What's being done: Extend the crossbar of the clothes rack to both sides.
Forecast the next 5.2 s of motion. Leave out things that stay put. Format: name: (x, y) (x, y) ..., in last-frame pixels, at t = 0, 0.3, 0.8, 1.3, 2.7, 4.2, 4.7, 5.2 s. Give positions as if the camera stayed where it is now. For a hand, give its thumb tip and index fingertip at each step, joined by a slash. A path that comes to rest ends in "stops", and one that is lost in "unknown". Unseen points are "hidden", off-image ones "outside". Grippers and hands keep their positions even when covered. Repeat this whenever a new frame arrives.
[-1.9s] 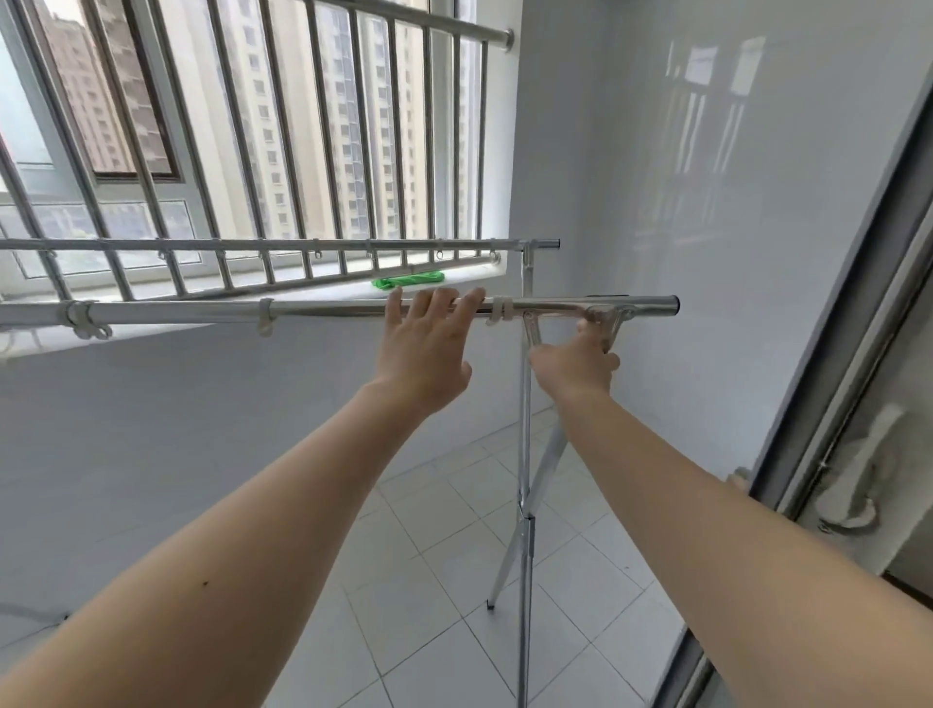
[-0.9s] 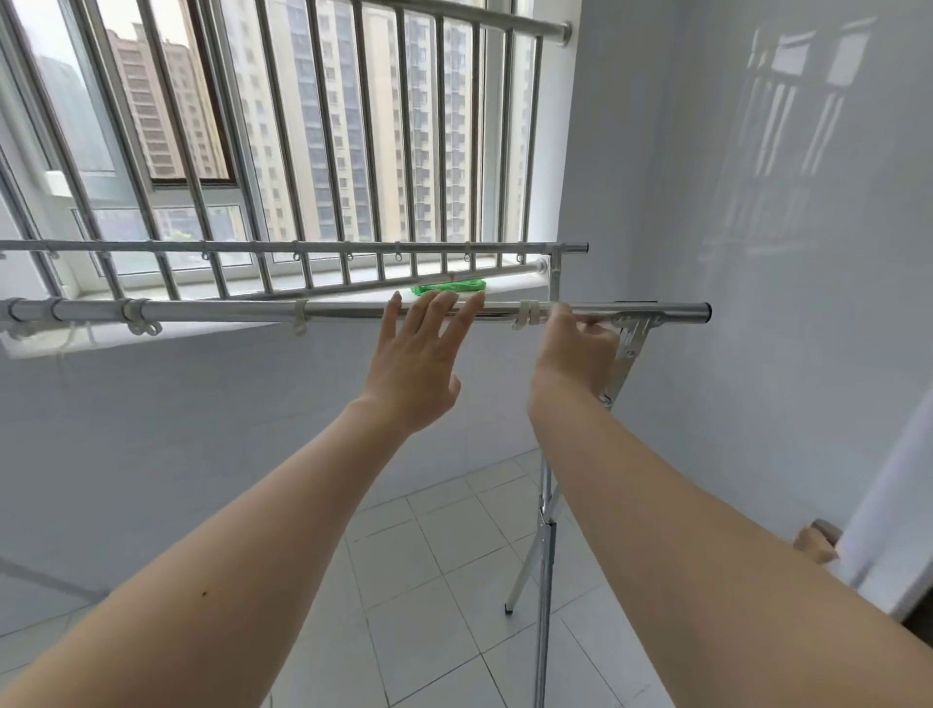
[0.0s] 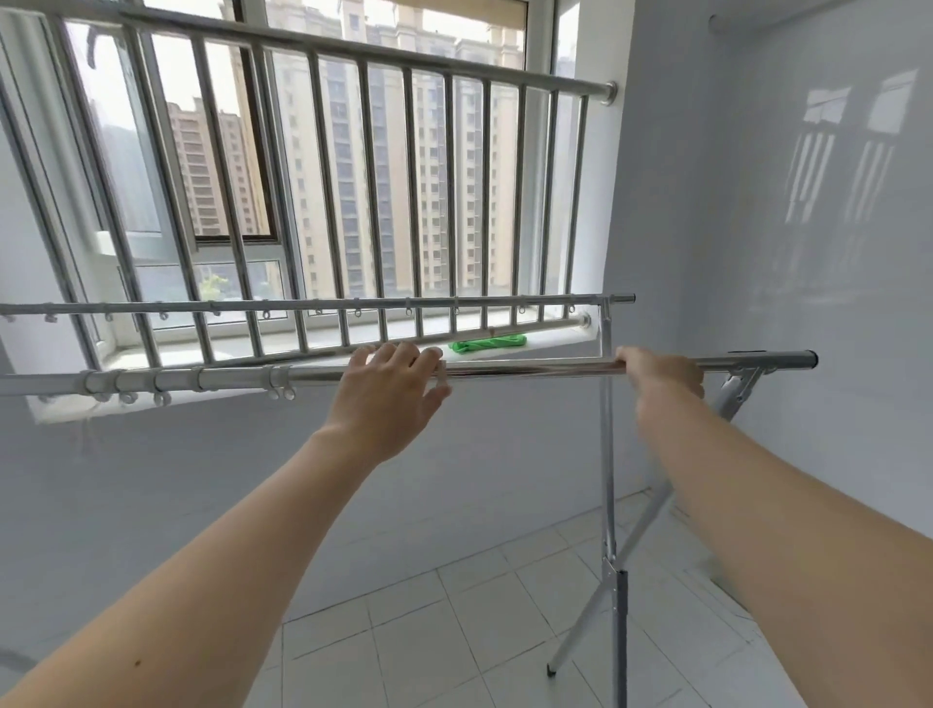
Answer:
metal folding clothes rack: (321, 377) (336, 368) (354, 346) (374, 333) (480, 315) (340, 328) (295, 333) (412, 326)
left hand: (443, 384)/(433, 354) (456, 381)/(439, 354) (352, 354)/(332, 351) (361, 347)/(334, 335) (481, 319)/(457, 312) (330, 334)/(292, 339) (280, 339)/(239, 344) (411, 322)/(385, 318)
right hand: (612, 354)/(660, 378) (477, 346)/(489, 364) (526, 332)/(522, 334) (488, 328)/(515, 334) (544, 295)/(552, 304) (352, 328)/(390, 332) (311, 331)/(356, 337) (468, 294)/(478, 308)

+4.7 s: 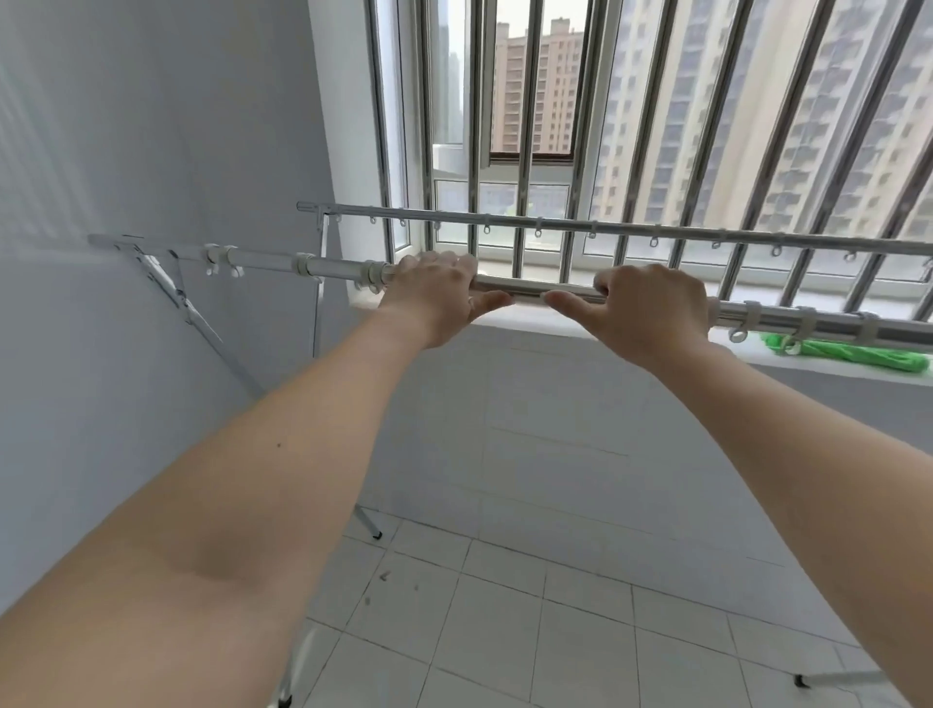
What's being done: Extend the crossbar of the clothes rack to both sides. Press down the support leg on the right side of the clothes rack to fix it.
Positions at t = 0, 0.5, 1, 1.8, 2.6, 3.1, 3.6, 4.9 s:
metal folding clothes rack: (528, 289) (730, 320) (867, 346) outside outside outside outside outside
left hand: (506, 293)/(460, 287) (733, 315)/(680, 293) outside outside outside outside outside outside
right hand: (549, 292)/(616, 317) (908, 283)/(919, 316) outside outside outside outside outside outside

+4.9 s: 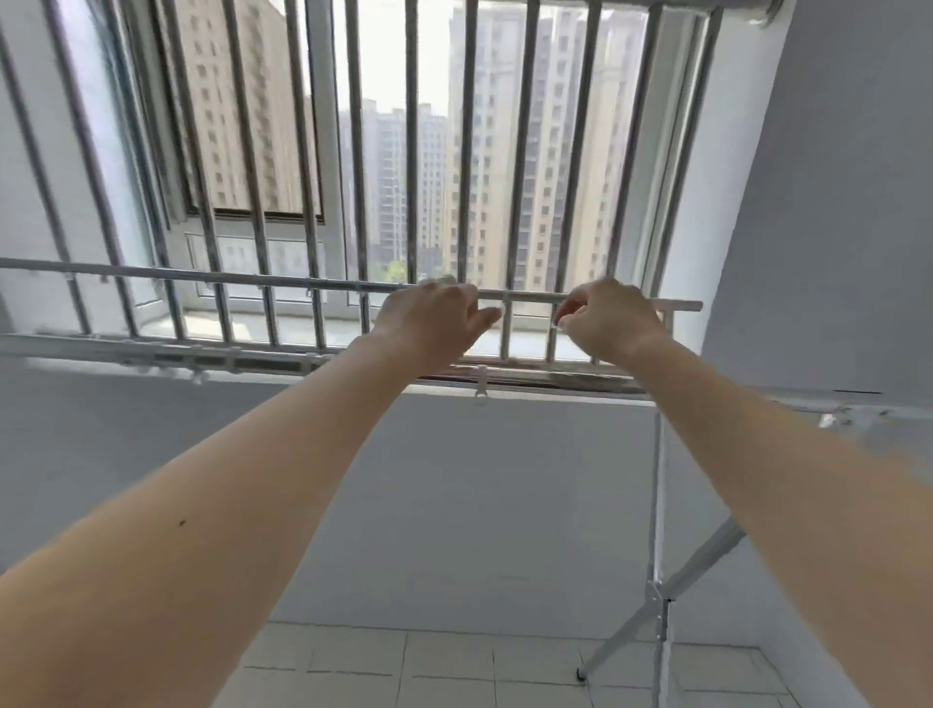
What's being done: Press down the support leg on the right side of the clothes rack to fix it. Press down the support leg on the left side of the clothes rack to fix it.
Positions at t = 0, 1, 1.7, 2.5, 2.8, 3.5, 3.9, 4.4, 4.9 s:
metal folding clothes rack: (445, 375) (227, 351) (227, 351) outside outside outside (328, 378) (328, 378) (4, 352)
left hand: (496, 305)/(469, 316) outside outside outside outside outside outside outside outside
right hand: (571, 317)/(552, 323) outside outside outside outside outside outside (7, 438)/(26, 429) (26, 337)/(113, 346)

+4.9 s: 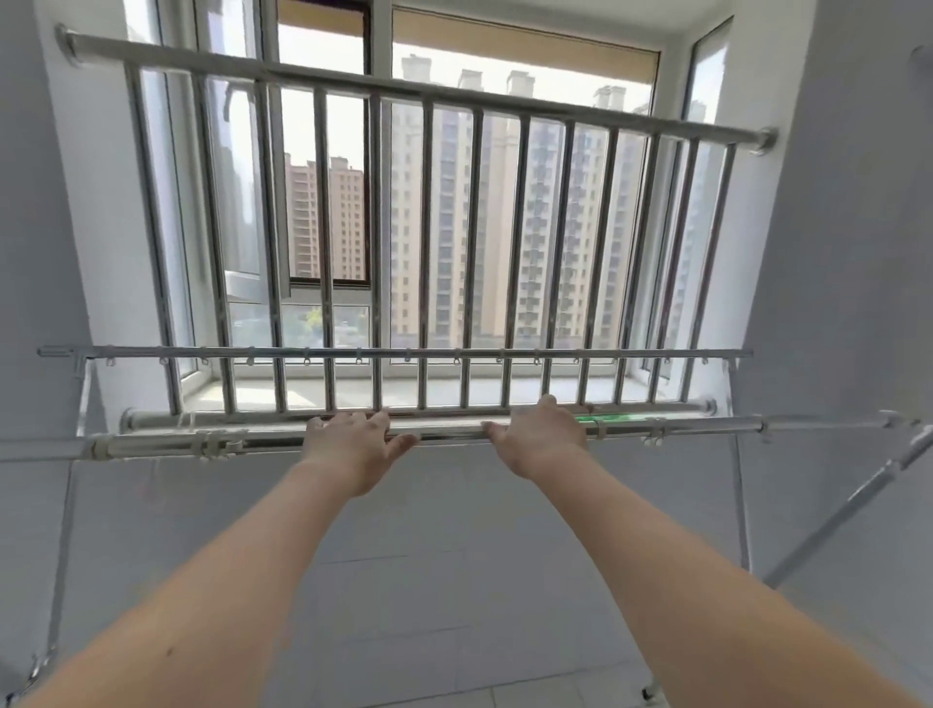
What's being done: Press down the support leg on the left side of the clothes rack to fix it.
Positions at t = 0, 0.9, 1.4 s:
metal folding clothes rack: (445, 432) (439, 434) (418, 440)
left hand: (412, 432)/(378, 430) (395, 451)/(384, 405) (396, 423)/(374, 371)
right hand: (491, 418)/(520, 419) (488, 442)/(523, 414) (431, 397)/(451, 379)

